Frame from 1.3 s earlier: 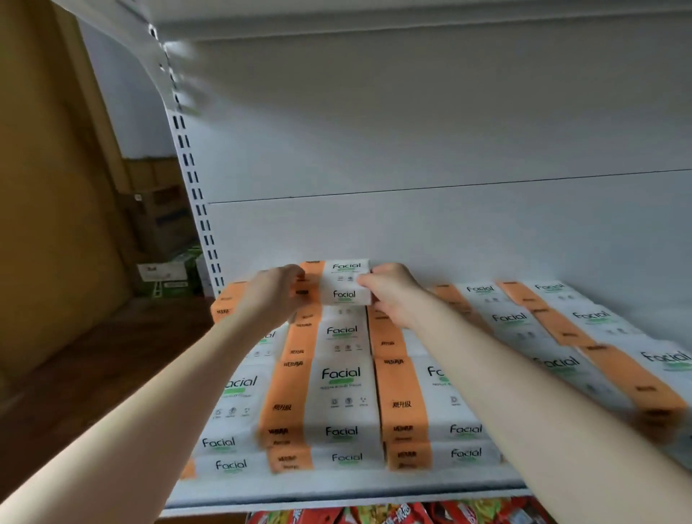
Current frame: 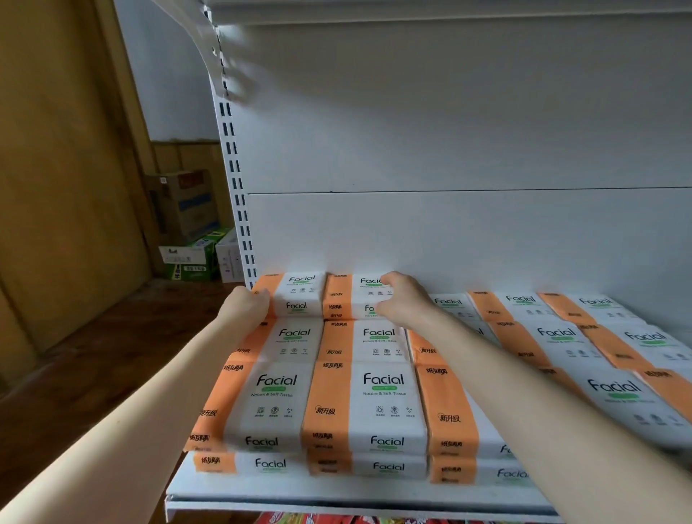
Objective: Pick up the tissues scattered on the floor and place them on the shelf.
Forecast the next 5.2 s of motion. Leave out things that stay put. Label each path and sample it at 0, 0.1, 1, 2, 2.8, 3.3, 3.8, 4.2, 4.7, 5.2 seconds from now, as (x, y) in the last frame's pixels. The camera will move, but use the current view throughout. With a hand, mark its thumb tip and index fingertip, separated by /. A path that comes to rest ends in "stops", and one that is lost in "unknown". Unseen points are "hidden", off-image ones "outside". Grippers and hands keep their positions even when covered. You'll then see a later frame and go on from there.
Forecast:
left hand: (263, 290)/(255, 301) (265, 283)/(255, 293) outside outside unknown
right hand: (385, 301)/(382, 277) (383, 297)/(384, 269) outside outside unknown

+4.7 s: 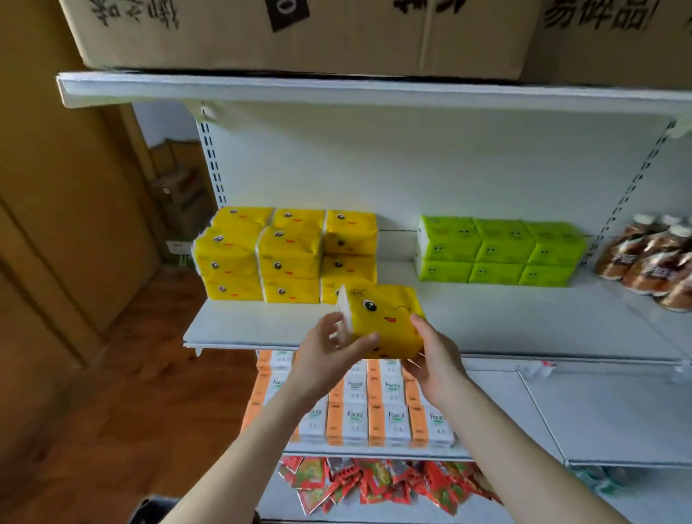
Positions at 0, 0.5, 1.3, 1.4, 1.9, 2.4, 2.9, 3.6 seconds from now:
yellow winking-face tissue pack: (382, 320) (355, 239) (351, 252) stops
left hand: (376, 334)/(354, 317) (331, 268)/(325, 235) (329, 298)/(330, 243) (335, 294)/(332, 242) (329, 261)/(329, 282) (326, 265)/(330, 279) (262, 293)/(262, 295) (222, 289)/(217, 288)
right hand: (405, 315)/(402, 321) (382, 240)/(377, 245) (377, 240)/(371, 252) (382, 240)/(371, 253) (383, 252)/(369, 260) (382, 244)/(370, 249) (387, 265)/(372, 268) (366, 295)/(366, 281)

